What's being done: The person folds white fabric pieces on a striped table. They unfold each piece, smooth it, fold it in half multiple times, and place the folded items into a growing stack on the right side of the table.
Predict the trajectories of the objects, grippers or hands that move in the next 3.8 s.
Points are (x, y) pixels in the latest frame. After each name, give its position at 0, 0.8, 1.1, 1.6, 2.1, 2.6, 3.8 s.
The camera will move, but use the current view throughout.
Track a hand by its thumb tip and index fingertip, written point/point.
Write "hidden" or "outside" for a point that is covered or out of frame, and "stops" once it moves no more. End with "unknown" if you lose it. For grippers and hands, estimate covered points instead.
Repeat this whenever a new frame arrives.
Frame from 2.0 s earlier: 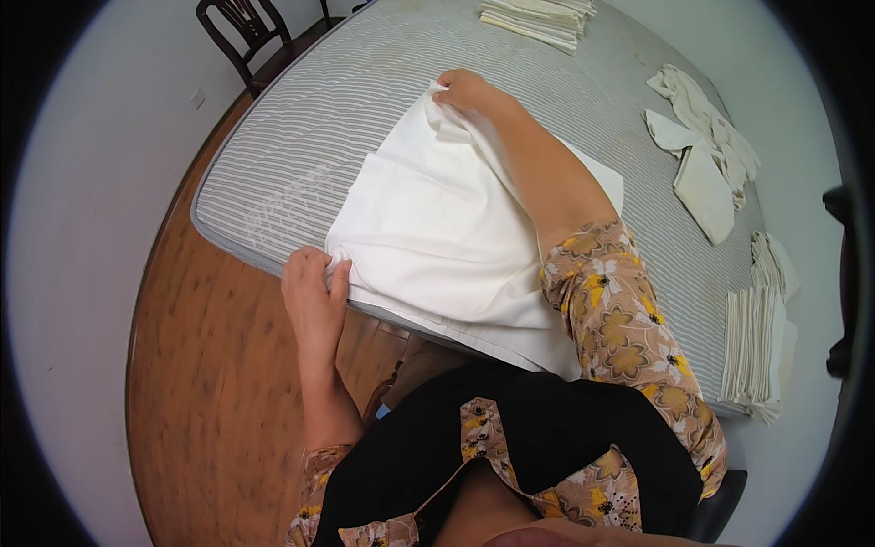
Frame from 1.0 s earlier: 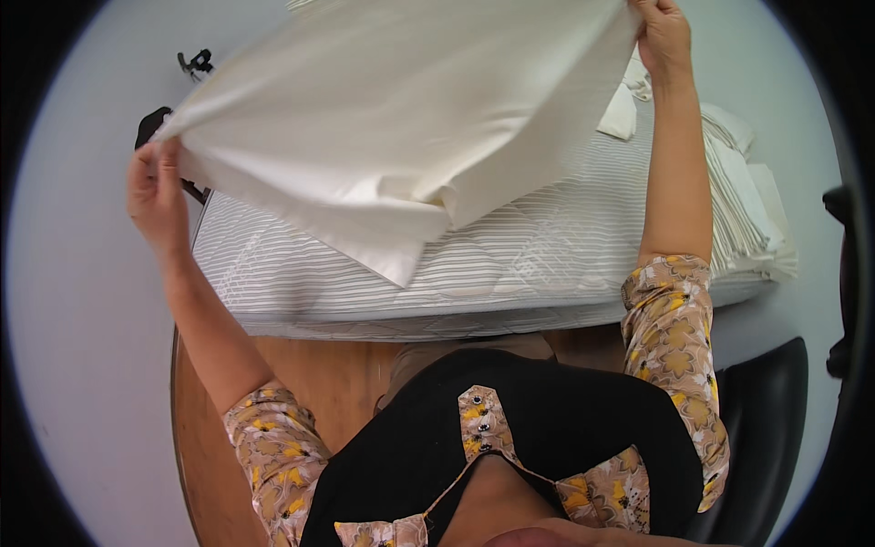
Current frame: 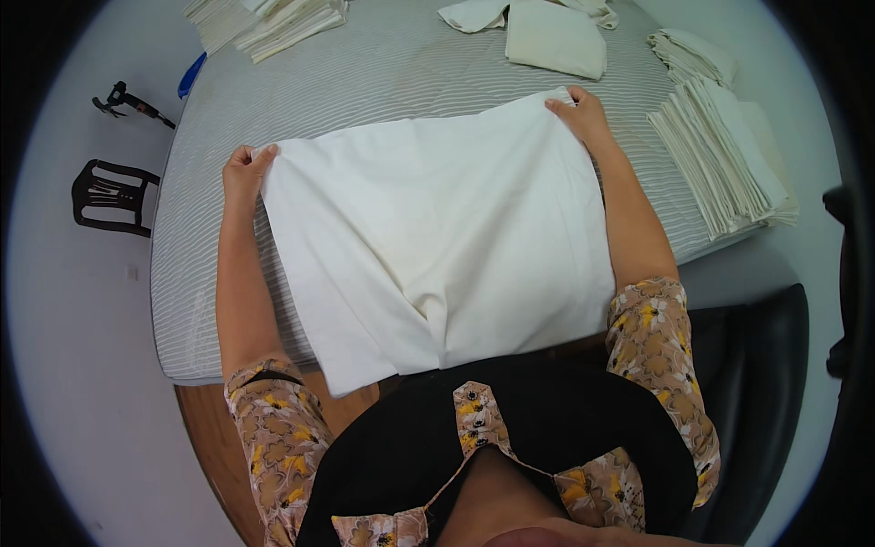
white fabric piece: (437, 232) (446, 197) (470, 199) (478, 202) (469, 211) (461, 219) (427, 205)
left hand: (271, 145)/(262, 159) (310, 300)/(282, 261) (367, 332)/(358, 327) (313, 334)/(316, 343) (307, 358)/(306, 366) (276, 312)/(278, 309) (326, 115)/(323, 105)
right hand: (545, 101)/(560, 96) (602, 152)/(607, 132) (624, 254)/(629, 244) (643, 238)/(646, 227) (638, 250)/(639, 244) (616, 250)/(619, 233) (432, 109)/(437, 86)

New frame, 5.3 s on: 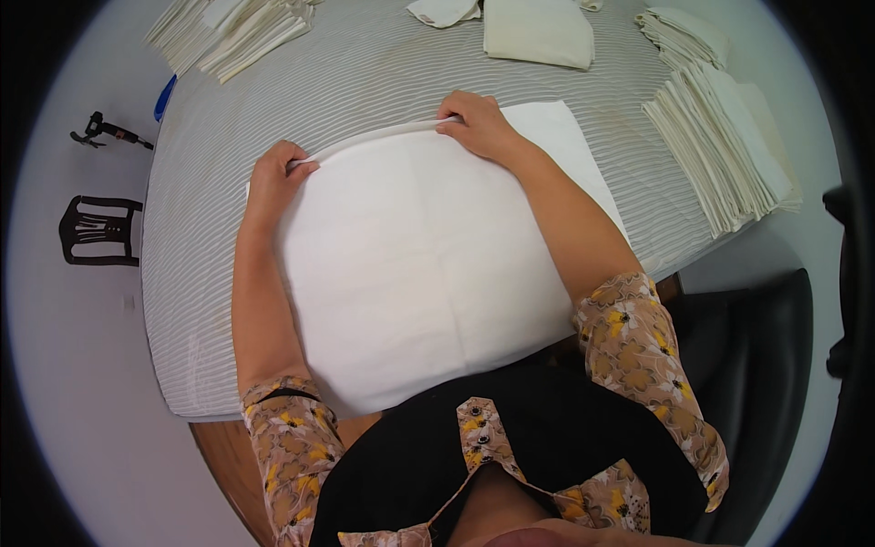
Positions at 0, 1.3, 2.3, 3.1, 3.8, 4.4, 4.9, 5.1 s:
white fabric piece: (435, 249) (411, 249) (399, 227) (387, 227) stops
left hand: (314, 166)/(302, 160) (256, 173)/(243, 168) (250, 180)/(240, 175) (355, 164)/(349, 133) (289, 179)/(273, 159) (361, 198)/(356, 165) (337, 227)/(327, 192) (307, 245)/(292, 216)
right hand: (438, 128)/(442, 123) (435, 96)/(441, 92) (510, 80)/(522, 67) (357, 159)/(359, 124) (440, 110)/(450, 82) (379, 198)/(378, 154) (506, 175)/(517, 140) (529, 181)/(545, 149)

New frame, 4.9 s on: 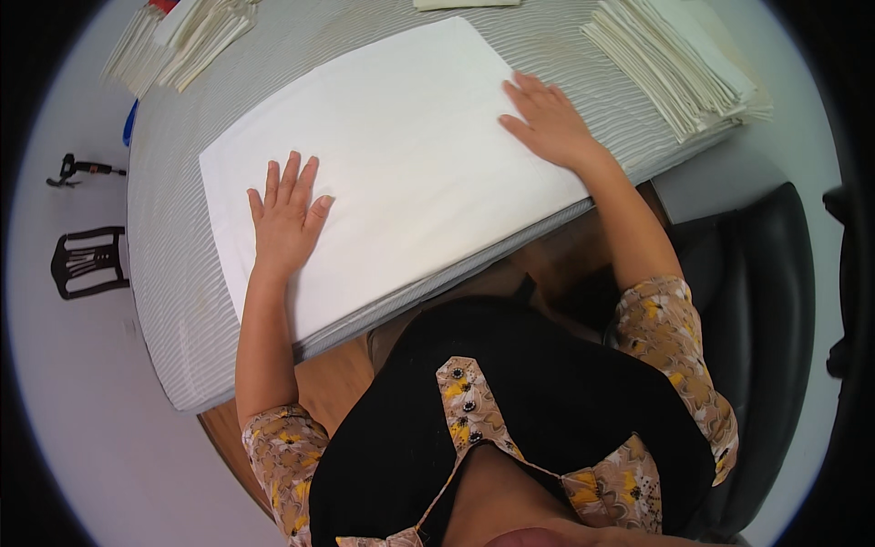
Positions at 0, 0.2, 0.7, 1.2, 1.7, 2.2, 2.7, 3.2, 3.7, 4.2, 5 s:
white fabric piece: (390, 175) (390, 175) (390, 175) (390, 175) (390, 175) (370, 164) (353, 240) (349, 181) (338, 187) (340, 186) (351, 177)
left hand: (327, 199)/(311, 164) (297, 225)/(276, 197) (421, 254)/(397, 197) (406, 304)/(404, 253) (280, 320)/(291, 287) (231, 305)/(238, 299) (147, 367)/(159, 348) (201, 243)/(189, 234) (209, 270)/(205, 250) (209, 273)/(206, 252) (343, 248)/(341, 206)
right hand: (503, 120)/(510, 83) (528, 124)/(540, 91) (427, 234)/(400, 186) (509, 240)/(468, 210) (578, 197)/(560, 157) (596, 153)/(588, 145) (637, 87)/(630, 75) (469, 55)/(471, 54) (474, 75)/(472, 68) (474, 77)/(474, 63) (411, 208)/(369, 179)

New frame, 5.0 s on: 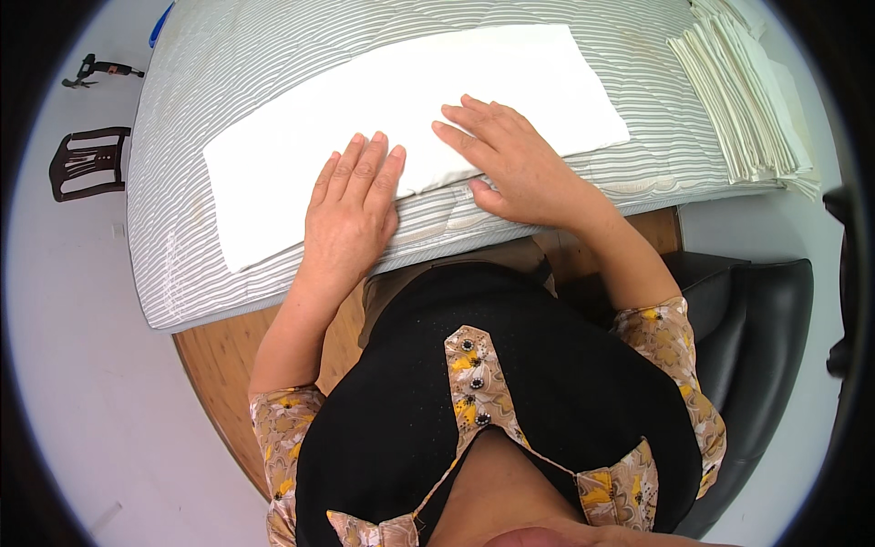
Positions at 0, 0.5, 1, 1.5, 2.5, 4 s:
left hand: (386, 196)/(399, 148) (358, 196)/(382, 157) (386, 182)/(384, 168) (354, 214)/(331, 204) (315, 186)/(325, 156) (226, 215)/(224, 180)
right hand: (476, 170)/(440, 125) (518, 148)/(485, 121) (507, 154)/(489, 113) (458, 109)/(457, 88) (398, 128)/(384, 77) (432, 201)/(411, 142)

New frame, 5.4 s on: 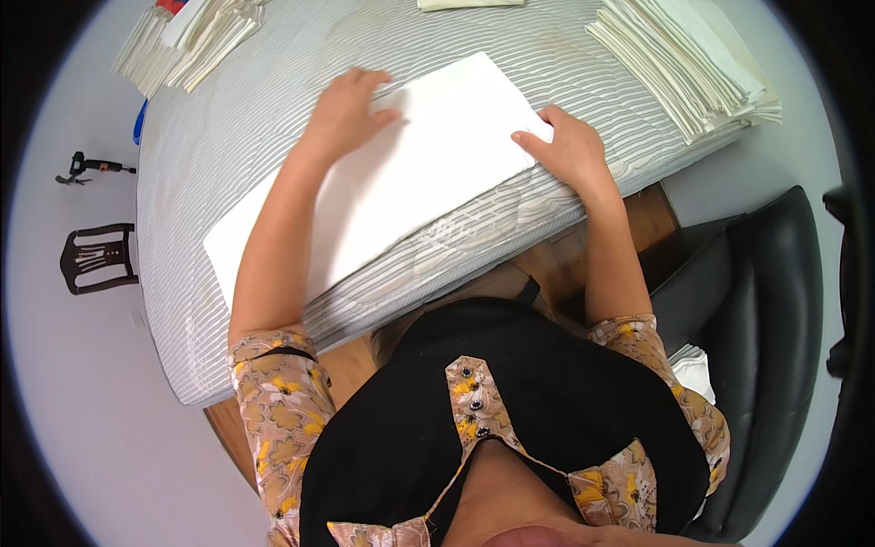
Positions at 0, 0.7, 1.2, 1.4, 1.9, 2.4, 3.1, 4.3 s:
white fabric piece: (383, 178) (336, 106) outside outside (382, 120) (398, 157) (396, 164) (384, 165)
left hand: (399, 114)/(393, 85) outside unknown
right hand: (518, 135)/(539, 126) (371, 217)/(400, 115) (484, 112)/(484, 100) (524, 54)/(524, 44) (553, 83)/(540, 77) (577, 121)/(558, 112) (415, 224)/(401, 169) (407, 231)/(394, 177)

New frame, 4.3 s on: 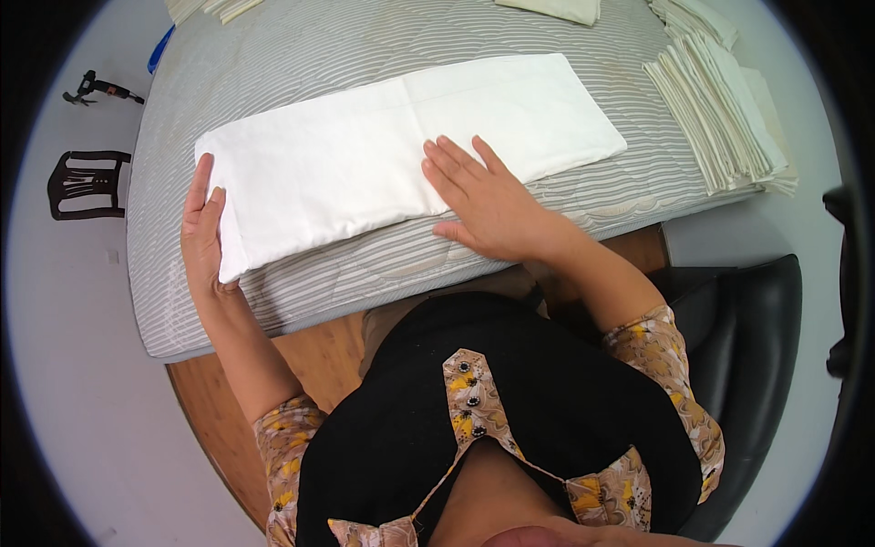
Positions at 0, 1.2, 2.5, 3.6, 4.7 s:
white fabric piece: (414, 148) (435, 132) (511, 118) (531, 112) (547, 108)
left hand: (222, 189)/(214, 160) (288, 19)/outside (433, 80)/(426, 63) (502, 142)/(487, 97) unknown
right hand: (435, 226)/(429, 163) (414, 65)/(404, 72) (538, 63)/(527, 57) (577, 119)/(570, 93) (458, 199)/(453, 196)

